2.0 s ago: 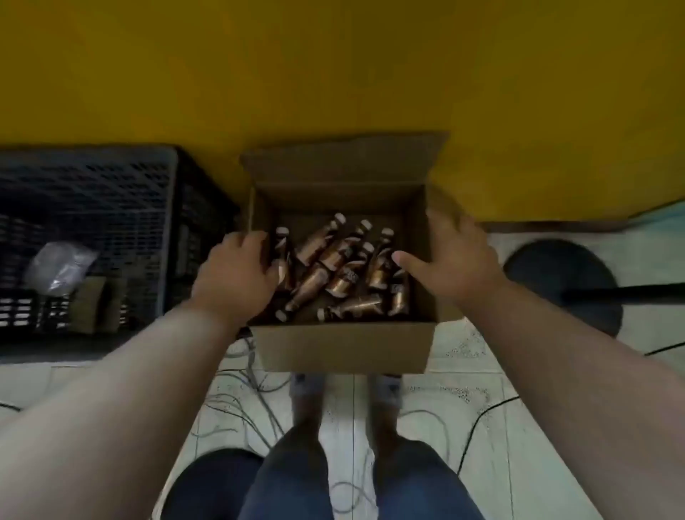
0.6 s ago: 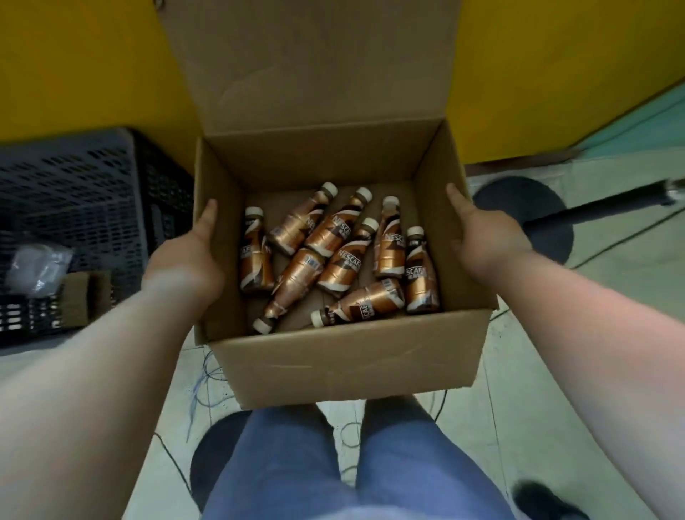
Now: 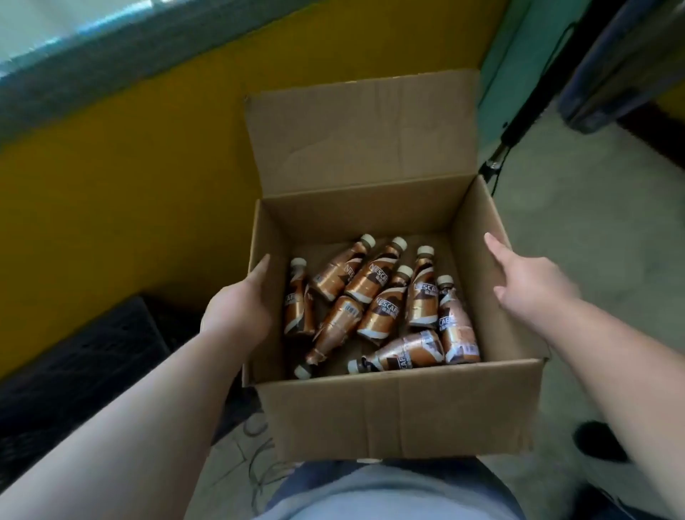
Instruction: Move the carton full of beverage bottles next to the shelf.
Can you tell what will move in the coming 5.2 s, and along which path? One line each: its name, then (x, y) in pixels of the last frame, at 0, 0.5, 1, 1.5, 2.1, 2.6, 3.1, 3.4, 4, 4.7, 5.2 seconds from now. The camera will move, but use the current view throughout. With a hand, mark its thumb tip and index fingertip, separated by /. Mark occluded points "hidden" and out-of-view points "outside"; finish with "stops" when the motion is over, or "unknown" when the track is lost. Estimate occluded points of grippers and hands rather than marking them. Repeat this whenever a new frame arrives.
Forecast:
open cardboard carton: (383, 286) (516, 327) (615, 395) outside outside outside outside hidden hidden hidden hidden
left hand: (252, 311)/(260, 248) (406, 283)/(433, 237) (554, 291)/(579, 274) outside outside outside outside unknown
right hand: (494, 285)/(487, 229) outside outside outside outside outside unknown

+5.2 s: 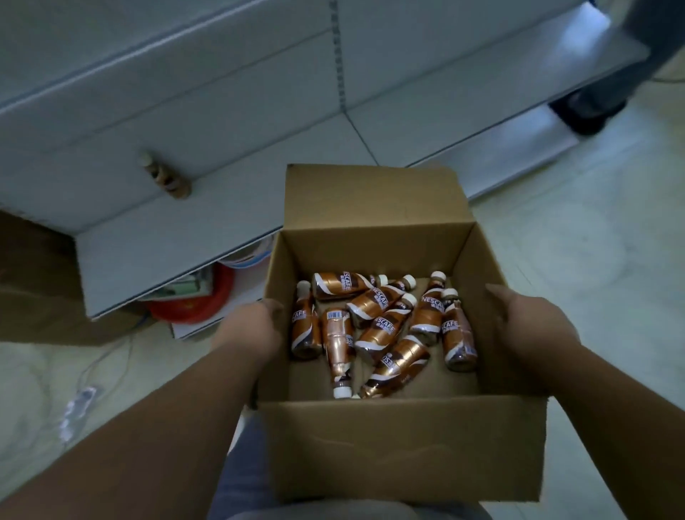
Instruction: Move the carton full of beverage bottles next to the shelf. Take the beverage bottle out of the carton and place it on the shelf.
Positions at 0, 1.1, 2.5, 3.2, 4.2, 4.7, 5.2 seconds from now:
open cardboard carton: (389, 318) (378, 340) stops
brown Nescafe bottle: (339, 348) (339, 348) (355, 330) (303, 332) (146, 222) (166, 184) (176, 178)
brown Nescafe bottle: (394, 368) (394, 368) (355, 342) (332, 340) (209, 212) (207, 173) (199, 162)
left hand: (272, 327)/(281, 298) (337, 304)/(350, 295) (345, 333)/(357, 340) (343, 314)/(352, 310) (179, 188)/(175, 192) (182, 167)/(180, 152) (176, 155)/(178, 144)
right hand: (502, 315)/(490, 277) (411, 385)/(425, 373) (353, 360)/(357, 346) (372, 329)/(380, 326) (206, 191)/(214, 187) (200, 165)/(213, 159) (185, 159)/(200, 152)

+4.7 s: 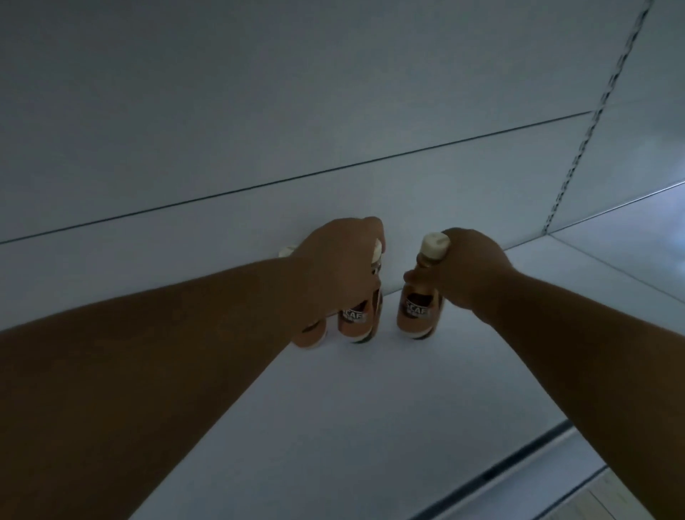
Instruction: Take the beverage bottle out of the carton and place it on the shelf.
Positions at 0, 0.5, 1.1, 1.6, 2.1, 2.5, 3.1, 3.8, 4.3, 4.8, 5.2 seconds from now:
brown Nescafe bottle: (361, 300) (341, 299) (349, 282) stops
brown Nescafe bottle: (423, 289) (380, 275) (392, 283) stops
brown Nescafe bottle: outside outside outside outside outside outside outside outside (462, 279) (413, 262) (411, 273)
brown Nescafe bottle: outside outside outside outside outside outside outside outside (599, 287) (454, 250) (446, 250)
left hand: (376, 273)/(378, 246) (356, 256)/(361, 238) (436, 312)/(438, 281) outside outside outside outside outside (509, 255)/(499, 219) (436, 229)/(437, 213) (425, 227)/(428, 210)
right hand: (402, 276)/(428, 266) (363, 267)/(383, 259) (492, 285)/(504, 225) outside outside outside outside outside (585, 220)/(612, 195) (450, 214)/(459, 204) (439, 213)/(447, 196)

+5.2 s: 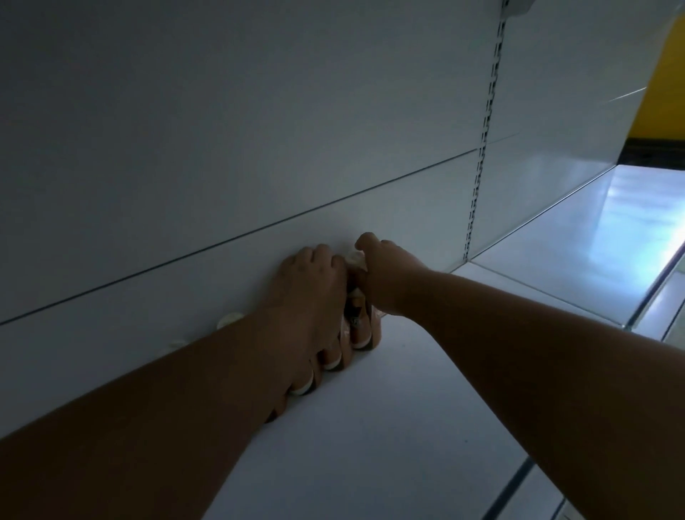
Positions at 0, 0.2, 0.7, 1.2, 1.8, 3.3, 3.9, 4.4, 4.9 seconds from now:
brown Nescafe bottle: (334, 335) (337, 337) (348, 343) (348, 343) (348, 343) (348, 343) (348, 343) hidden hidden
brown Nescafe bottle: outside outside outside outside outside (504, 355) (401, 293) (439, 314) (519, 358)
brown Nescafe bottle: outside outside outside outside outside (624, 344) (427, 281) (470, 300) (564, 342)
left hand: (336, 287)/(336, 268) (360, 302)/(348, 278) outside outside outside (505, 321)/(524, 296) (406, 269)/(414, 252) (443, 267)/(440, 240) outside
right hand: (350, 269)/(356, 248) (393, 256)/(395, 220) outside outside outside (596, 291)/(583, 274) (422, 261)/(421, 245) (474, 237)/(470, 204) outside

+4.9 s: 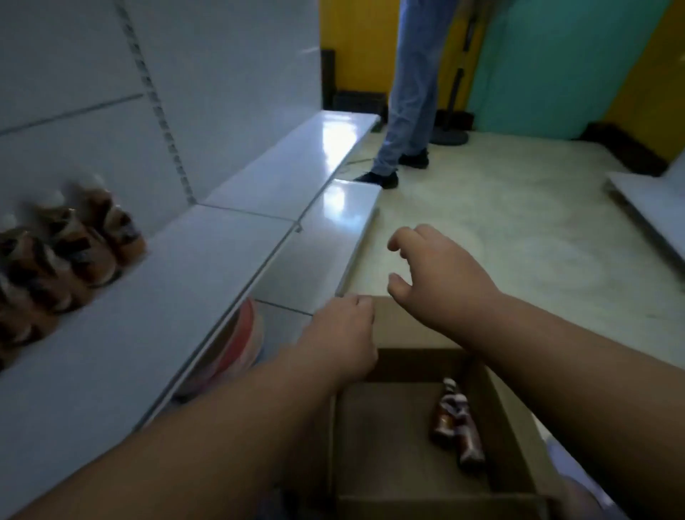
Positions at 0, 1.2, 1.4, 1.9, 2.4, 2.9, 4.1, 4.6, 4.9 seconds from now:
brown Nescafe bottle: (445, 412) (421, 417) (413, 416) (392, 451) (364, 367) (225, 218) (139, 203) (97, 190) (97, 190)
brown Nescafe bottle: (467, 433) (443, 443) (440, 448) (439, 434) (409, 343) (290, 196) (162, 188) (145, 183) (132, 180)
left hand: (378, 341)/(376, 315) (422, 392)/(415, 385) (431, 385)/(411, 388) (405, 441)/(408, 431) (372, 355)/(380, 338) (204, 188)/(230, 175) (127, 168)/(131, 151) (27, 224)/(16, 215) outside
right hand: (391, 274)/(391, 246) (441, 411)/(451, 396) (433, 410)/(443, 399) (441, 408)/(448, 390) (403, 321)/(416, 311) (269, 169)/(287, 151) (150, 166)/(156, 149) (59, 175)/(57, 155) outside

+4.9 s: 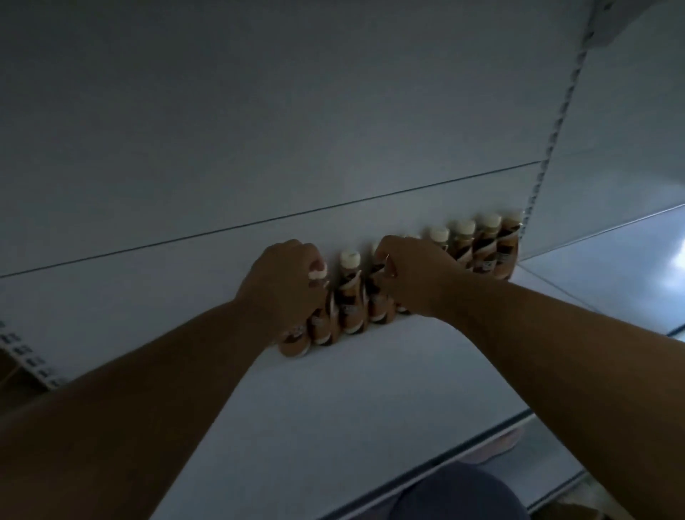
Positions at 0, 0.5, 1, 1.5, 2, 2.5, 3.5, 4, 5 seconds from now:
brown Nescafe bottle: (322, 309) (315, 306) (319, 306) (321, 308) (325, 311) (323, 311) (330, 323) stops
brown Nescafe bottle: (407, 284) (407, 284) (407, 284) (407, 284) (407, 284) (407, 284) (407, 284) (423, 266) (427, 264)
left hand: (314, 278)/(316, 272) (285, 273)/(294, 263) (295, 269)/(299, 259) (320, 265)/(328, 256) (331, 263)/(324, 252) (324, 261)/(323, 256) (378, 248)/(387, 232) (397, 244)/(386, 237) (386, 252)/(384, 238)
right hand: (377, 272)/(381, 262) (310, 266)/(315, 253) (313, 265)/(316, 260) (340, 254)/(347, 251) (348, 254)/(346, 248) (344, 254)/(348, 244) (419, 238)/(412, 228) (405, 240)/(411, 230) (410, 240)/(399, 233)

